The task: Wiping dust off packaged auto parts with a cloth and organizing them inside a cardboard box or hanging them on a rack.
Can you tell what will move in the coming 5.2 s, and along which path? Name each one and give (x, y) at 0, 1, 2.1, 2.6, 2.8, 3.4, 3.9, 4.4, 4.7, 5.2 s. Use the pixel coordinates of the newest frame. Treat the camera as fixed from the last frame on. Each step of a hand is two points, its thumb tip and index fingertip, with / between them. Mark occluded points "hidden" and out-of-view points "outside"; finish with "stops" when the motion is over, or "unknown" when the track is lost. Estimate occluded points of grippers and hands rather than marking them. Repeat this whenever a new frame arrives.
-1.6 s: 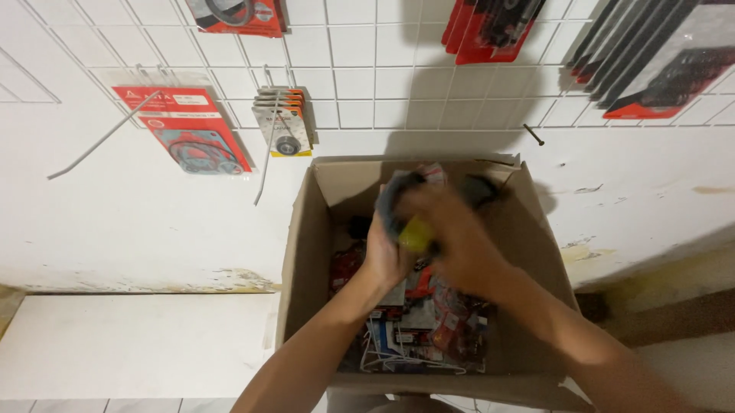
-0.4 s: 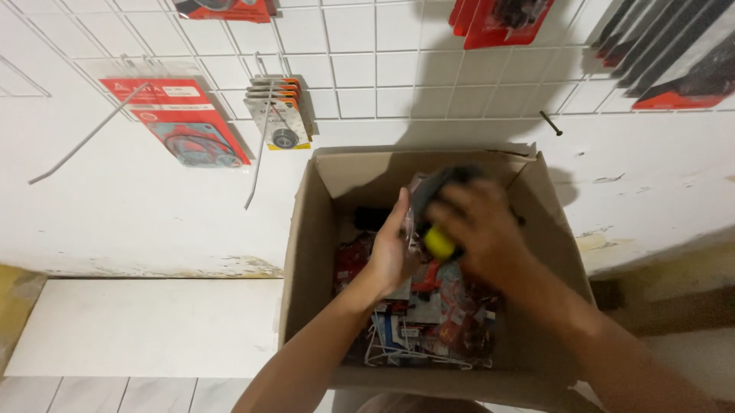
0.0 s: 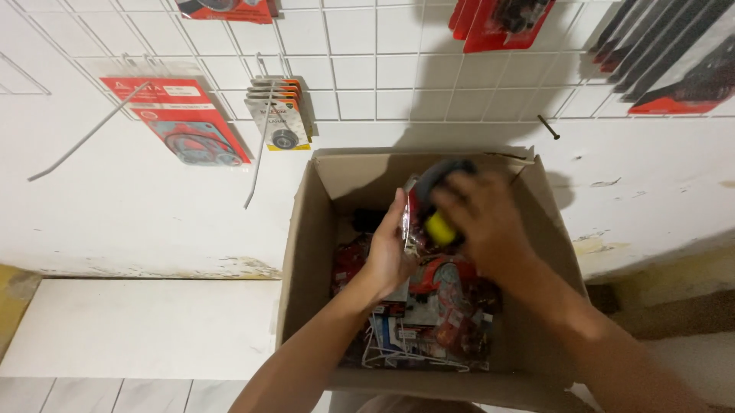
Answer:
grey and yellow cloth: (443, 201) (454, 201) (456, 206) (461, 203) (444, 231) (468, 201) (457, 219) (461, 196) (456, 205) (456, 245)
red and clear packet of small parts: (416, 220) (406, 210) (411, 214) (424, 219) (433, 201) (427, 219) (426, 219) (425, 219) (407, 198) (403, 199)
left hand: (403, 192)/(425, 190) (375, 177)/(412, 169) (391, 183)/(419, 189) (398, 182)/(431, 194) (394, 188)/(422, 198) (404, 178)/(437, 191) (421, 186)/(449, 199) (405, 190)/(433, 196) (367, 175)/(410, 177) (357, 176)/(402, 173)
right hand: (449, 210)/(432, 197) (454, 183)/(473, 176) (445, 227)/(431, 194) (456, 221)/(448, 188) (424, 241)/(412, 219) (452, 209)/(442, 189) (438, 222)/(429, 196) (447, 210)/(442, 187) (458, 214)/(456, 193) (428, 243)/(427, 234)

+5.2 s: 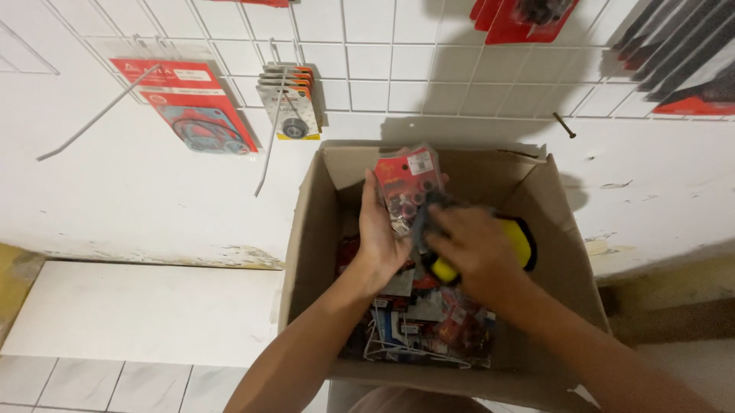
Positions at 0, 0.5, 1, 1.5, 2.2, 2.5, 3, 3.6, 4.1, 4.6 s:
grey and yellow cloth: (462, 239) (443, 250) (448, 236) (453, 232) (461, 212) (473, 190) (469, 197) (437, 239) (458, 199) (467, 218)
red and clear packet of small parts: (410, 190) (412, 195) (427, 187) (437, 190) (438, 205) (438, 212) (423, 204) (414, 199) (426, 204) (428, 211)
left hand: (364, 165)/(410, 164) (367, 166)/(418, 170) (397, 177)/(440, 185) (410, 181)/(444, 193) (456, 183)/(459, 190) (415, 167)/(452, 184) (388, 164)/(427, 176) (376, 164)/(415, 167) (402, 165)/(441, 170) (438, 183)/(418, 166)
right hand: (434, 236)/(432, 227) (432, 268)/(426, 235) (433, 245)/(428, 231) (430, 242)/(427, 227) (441, 225)/(440, 205) (464, 211)/(463, 188) (468, 213)/(470, 187) (436, 240)/(434, 226) (460, 230)/(446, 189) (452, 206)/(452, 196)

